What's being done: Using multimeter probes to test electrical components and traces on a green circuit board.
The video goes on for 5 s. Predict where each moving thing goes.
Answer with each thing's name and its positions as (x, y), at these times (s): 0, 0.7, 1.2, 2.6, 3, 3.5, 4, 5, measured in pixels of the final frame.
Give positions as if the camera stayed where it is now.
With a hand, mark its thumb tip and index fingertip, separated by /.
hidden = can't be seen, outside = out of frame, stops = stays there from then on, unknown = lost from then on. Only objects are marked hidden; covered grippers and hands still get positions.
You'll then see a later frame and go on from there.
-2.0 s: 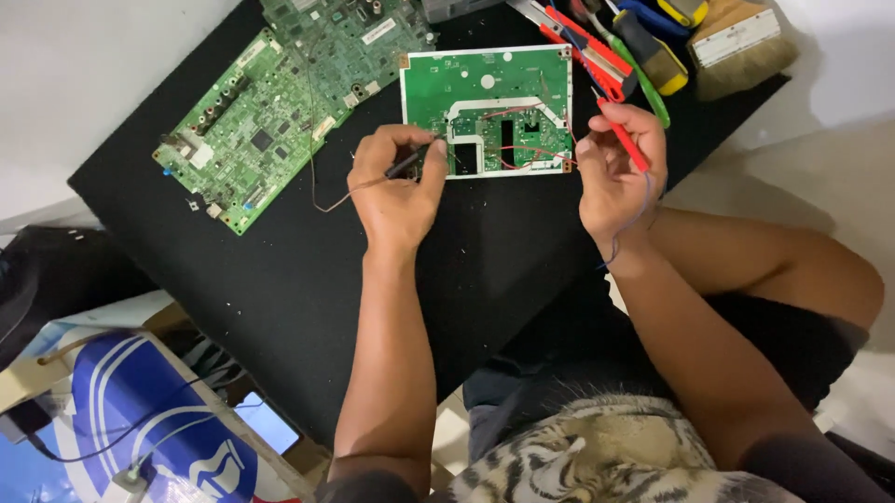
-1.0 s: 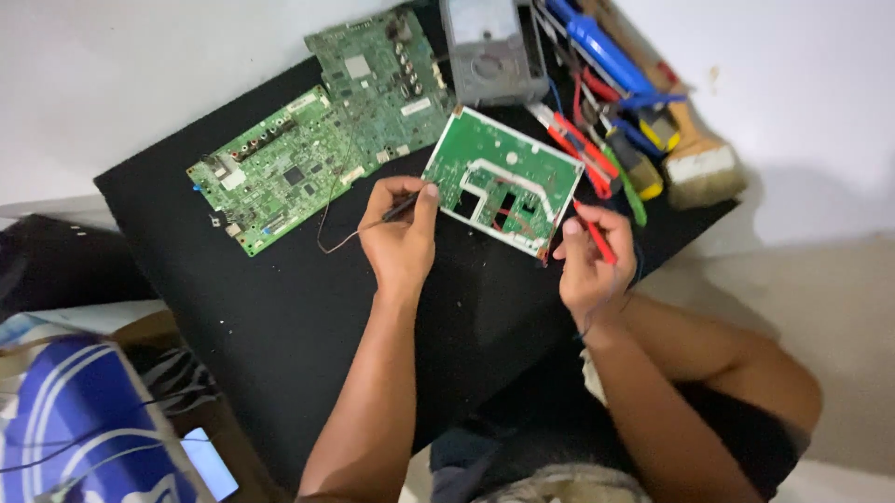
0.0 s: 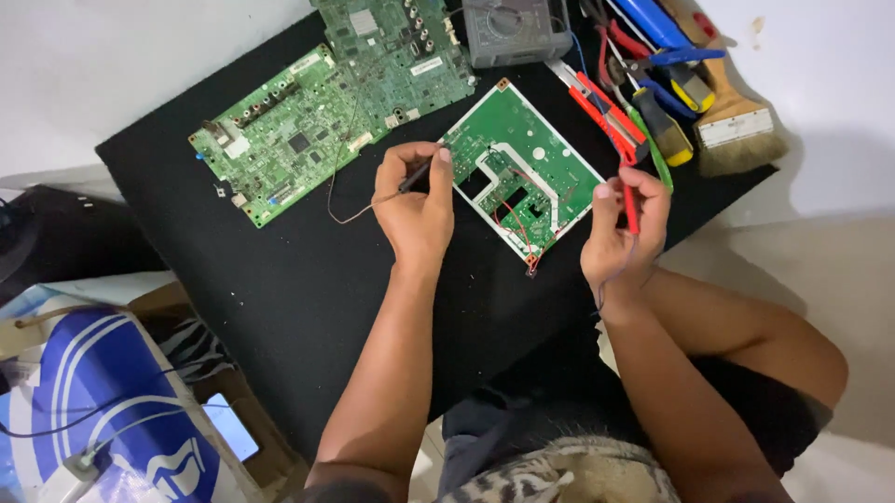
black multimeter probe: (417, 173) (453, 184) (456, 184) (470, 188) stops
red multimeter probe: (629, 201) (629, 219) (589, 248) (600, 234) (598, 240) (597, 257) stops
left hand: (437, 151)/(437, 153) (478, 176)/(476, 172) (481, 177)/(479, 175) (492, 182)/(488, 176) stops
right hand: (598, 183)/(617, 171) (618, 205)/(616, 190) (572, 228)/(562, 227) (576, 223)/(576, 219) (574, 237)/(575, 227) (562, 260)/(566, 255) (560, 264)/(559, 261) (563, 266)/(562, 264)

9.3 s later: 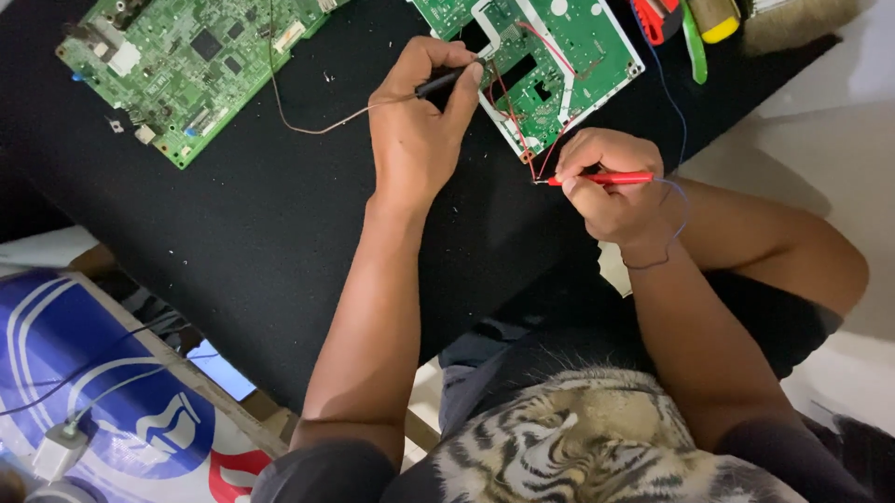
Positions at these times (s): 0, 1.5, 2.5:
black multimeter probe: (441, 80) (467, 102) (491, 79)
red multimeter probe: (604, 177) (601, 155) (598, 125)
left hand: (474, 73)/(465, 59) (510, 97)/(502, 93) (527, 91)/(522, 79)
right hand: (571, 186)/(570, 183) (570, 142)/(564, 136) (567, 118)/(574, 92)

